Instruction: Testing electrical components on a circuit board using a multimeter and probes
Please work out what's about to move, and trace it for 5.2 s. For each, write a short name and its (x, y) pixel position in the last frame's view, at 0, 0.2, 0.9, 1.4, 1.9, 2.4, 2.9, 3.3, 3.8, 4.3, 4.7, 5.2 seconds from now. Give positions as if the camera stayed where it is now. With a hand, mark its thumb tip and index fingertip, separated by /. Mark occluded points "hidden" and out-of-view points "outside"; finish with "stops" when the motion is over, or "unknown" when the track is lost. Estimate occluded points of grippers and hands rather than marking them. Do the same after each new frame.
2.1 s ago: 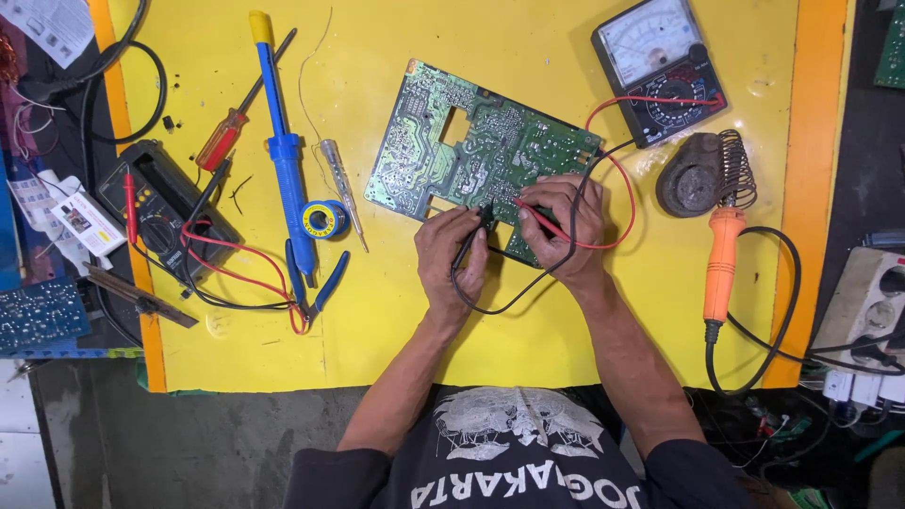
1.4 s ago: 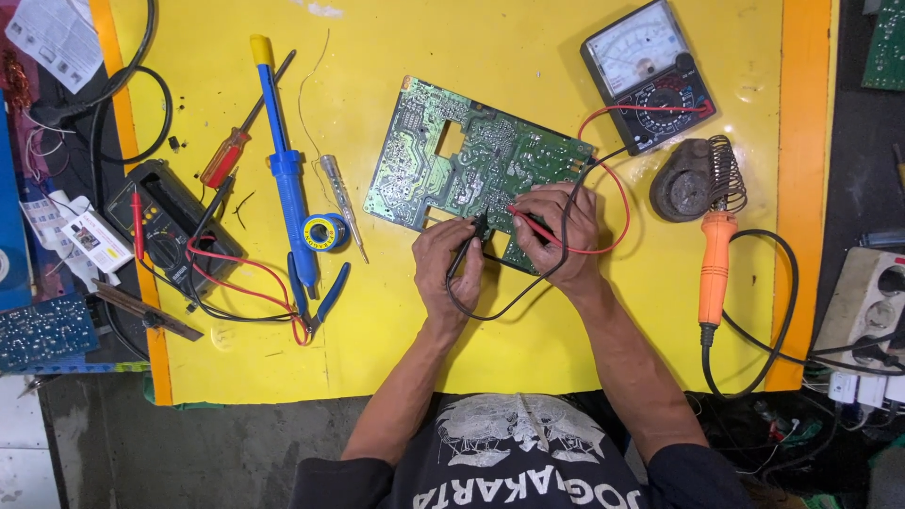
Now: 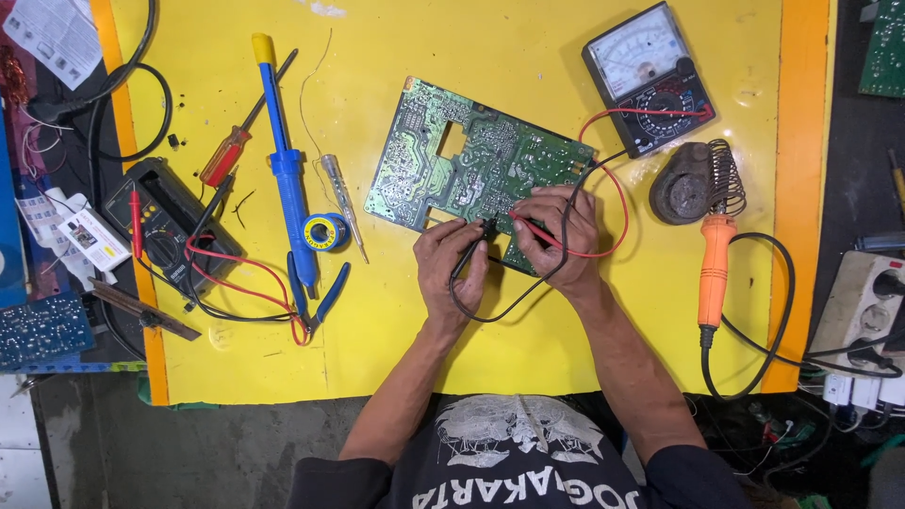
black test probe: (471, 247) (472, 247) (475, 248) (473, 247) (470, 248) (472, 244) (472, 243) (471, 243) (471, 246) (470, 250) (466, 246) (461, 204)
red test probe: (537, 230) (537, 230) (539, 229) (541, 232) (539, 228) (535, 227) (533, 227) (530, 230) (532, 233) (532, 231) (531, 228) (528, 204)
left hand: (485, 241)/(482, 233) (485, 241)/(482, 232) (490, 241)/(487, 230) (487, 241)/(484, 231) (486, 242)/(483, 234) (484, 236)/(483, 226) (484, 237)/(483, 225) (485, 239)/(482, 227) (485, 242)/(481, 228) (483, 244)/(480, 232) (481, 241)/(480, 226) (485, 214)/(485, 198)

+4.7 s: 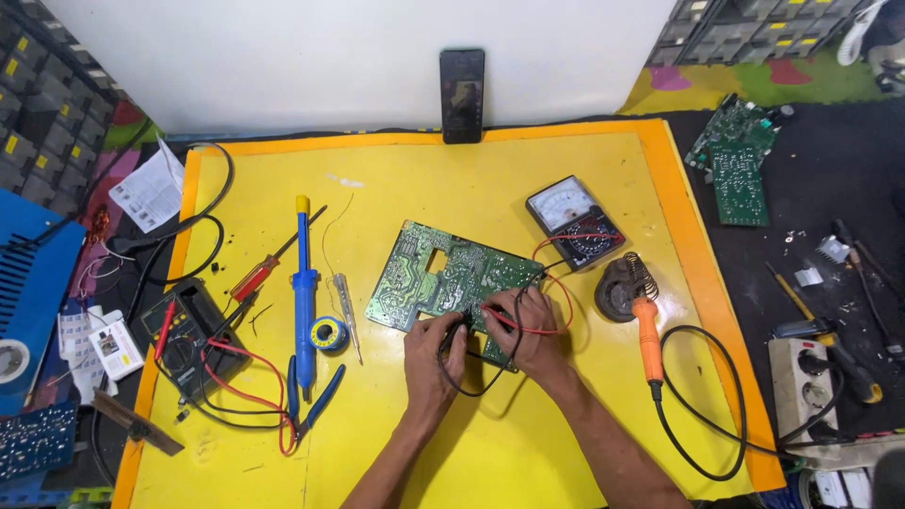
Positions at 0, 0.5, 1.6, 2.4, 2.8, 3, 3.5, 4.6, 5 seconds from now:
black test probe: (450, 335) (445, 301) (437, 293) stops
red test probe: (502, 318) (497, 298) (509, 291) (503, 293) stops
left hand: (462, 331)/(460, 318) (464, 307)/(463, 297) (452, 294)/(455, 286) (456, 293)/(458, 282) (458, 296)/(460, 286) (458, 298)/(459, 288) (457, 296)/(458, 285) stops
right hand: (485, 312)/(487, 307) (476, 302)/(485, 300) (489, 292)/(488, 285) (484, 290)/(484, 283) stops

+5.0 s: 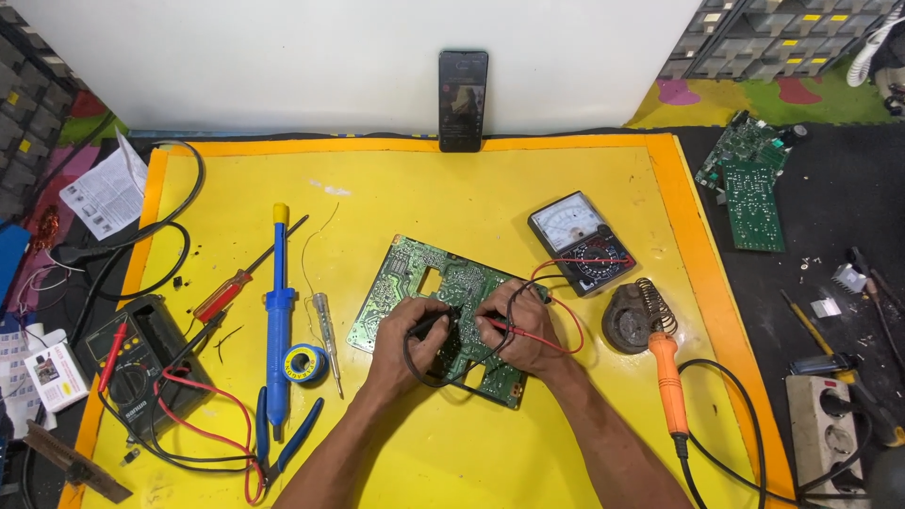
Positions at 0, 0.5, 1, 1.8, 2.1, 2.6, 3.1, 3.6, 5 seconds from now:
red test probe: (501, 325) (495, 318) (496, 312) (498, 307) (495, 306) (494, 305) (496, 308) (494, 306) (501, 312)
left hand: (446, 322)/(447, 311) (443, 321)/(445, 311) (446, 323)/(446, 314) (449, 320)/(450, 309) (454, 328)/(454, 319) (445, 313)/(447, 297) (444, 315)/(453, 286) (430, 320)/(443, 287) (431, 320)/(444, 291)
right hand: (476, 316)/(480, 318) (474, 310)/(478, 305) (474, 303)/(477, 299) (480, 297)/(479, 290) (475, 298)/(473, 290) (475, 295)/(474, 290) (473, 298)/(471, 290) (476, 299)/(475, 287) (483, 299)/(486, 297)

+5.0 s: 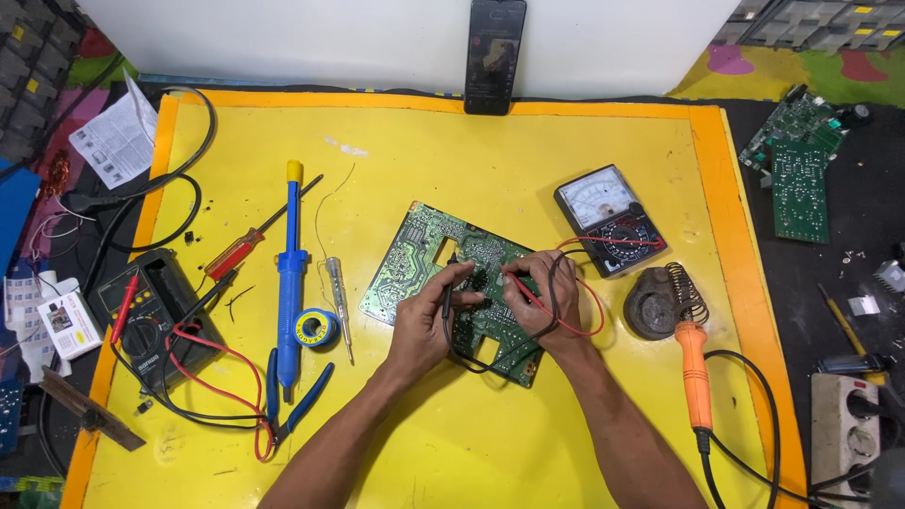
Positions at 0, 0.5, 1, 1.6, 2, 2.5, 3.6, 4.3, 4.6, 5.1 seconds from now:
black test probe: (447, 296) (446, 296) (443, 293) (493, 298) (502, 308) (492, 318) (492, 318) (491, 332) (476, 326) (457, 307)
left hand: (450, 294)/(465, 265) (454, 292)/(464, 266) (468, 295)/(473, 289) (500, 336)/(511, 321) (485, 351)/(516, 313) (442, 308)/(471, 280) (442, 295)/(469, 276) (473, 345)/(501, 338) (476, 326)/(482, 322) (477, 311)/(484, 297)
right hand: (505, 275)/(509, 274) (504, 273)/(507, 267) (504, 271)/(505, 266) (503, 269)/(504, 262) (500, 271)/(502, 262) (501, 266)/(507, 255) (497, 273)/(500, 267) stops

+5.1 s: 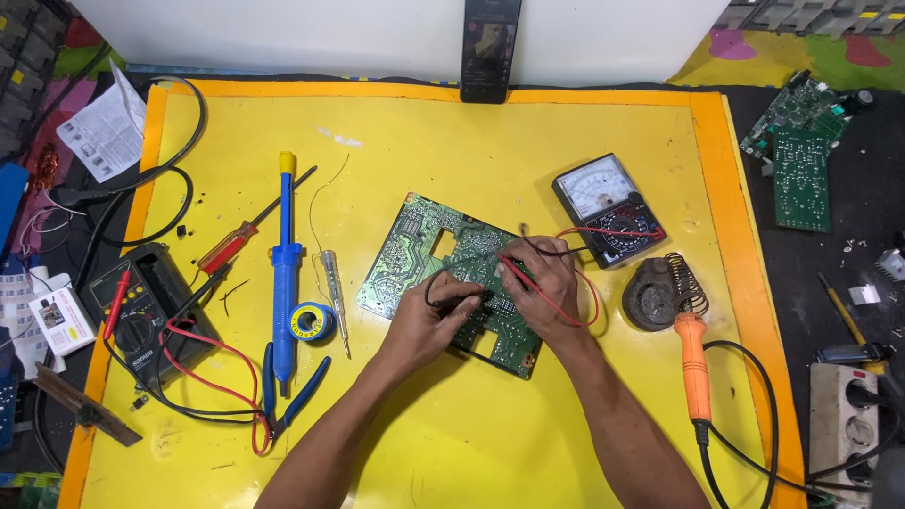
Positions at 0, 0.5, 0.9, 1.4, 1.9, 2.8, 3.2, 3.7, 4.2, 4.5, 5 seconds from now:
black test probe: (455, 300) (442, 290) (439, 292) (446, 296) (450, 304) (457, 303) stops
left hand: (475, 303)/(482, 289) (463, 295)/(463, 279) (465, 297)/(467, 283) (472, 306)/(474, 290) (475, 313)/(477, 300) (480, 308)/(481, 292) (479, 307)/(478, 294) (478, 307)/(477, 292) (478, 306)/(478, 293) stops

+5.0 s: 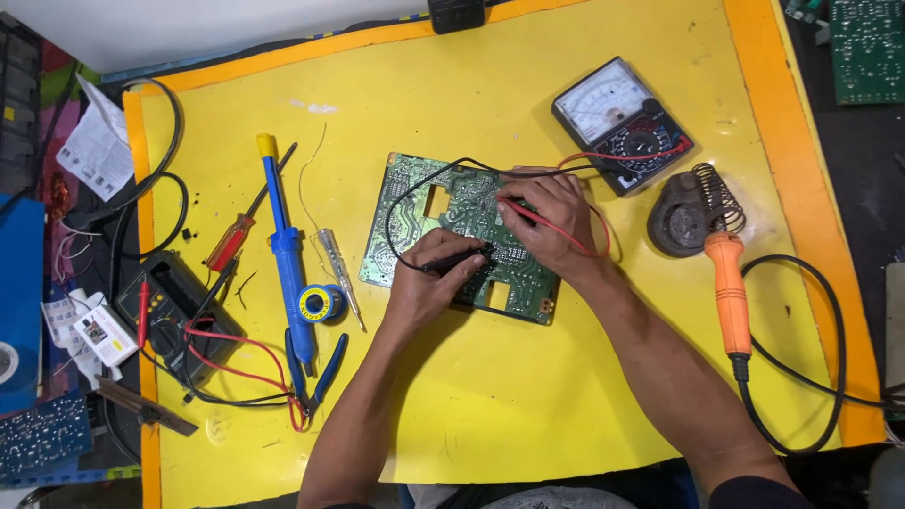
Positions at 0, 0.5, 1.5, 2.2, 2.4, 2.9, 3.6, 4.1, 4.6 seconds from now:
black test probe: (455, 260) (459, 260) (453, 260) (453, 258) (454, 260) (453, 263) (435, 246) (384, 194) (383, 204)
red test probe: (525, 212) (522, 213) (523, 217) (525, 216) (528, 219) (532, 223) (526, 218) (523, 198) (529, 194)
left hand: (485, 262)/(483, 246) (484, 263)/(482, 246) (479, 263)/(477, 249) (477, 262)/(475, 247) (480, 265)/(478, 250) (485, 268)/(481, 252) (460, 241)/(456, 229) (409, 187)/(403, 184) (413, 192)/(388, 167)

